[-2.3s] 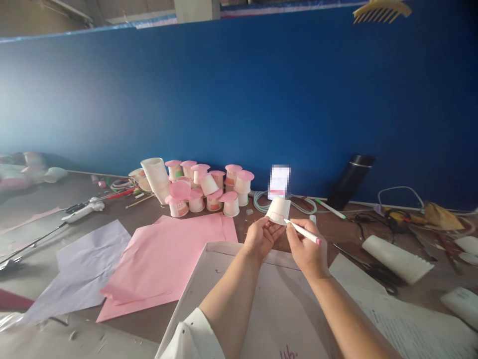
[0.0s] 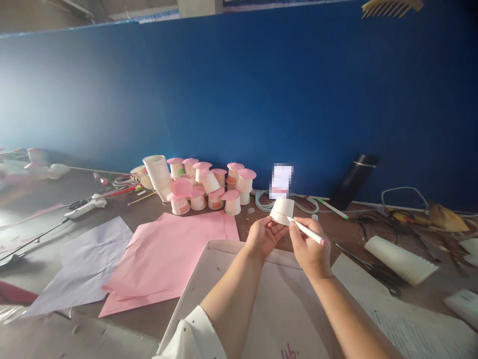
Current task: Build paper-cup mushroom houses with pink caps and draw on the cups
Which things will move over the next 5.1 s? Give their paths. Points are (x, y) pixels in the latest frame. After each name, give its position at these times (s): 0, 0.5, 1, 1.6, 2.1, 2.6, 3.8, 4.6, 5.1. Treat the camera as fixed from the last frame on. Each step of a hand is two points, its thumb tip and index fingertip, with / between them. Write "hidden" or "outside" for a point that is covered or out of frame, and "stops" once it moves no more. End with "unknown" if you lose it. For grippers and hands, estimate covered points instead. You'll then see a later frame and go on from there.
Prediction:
left hand: (273, 218)/(276, 216) (273, 218)/(275, 215) (272, 218)/(276, 216) (272, 217)/(272, 218) (272, 217)/(272, 218) (272, 217)/(268, 218) (285, 217)/(287, 219) (279, 217)/(278, 218) (282, 218)/(281, 220)

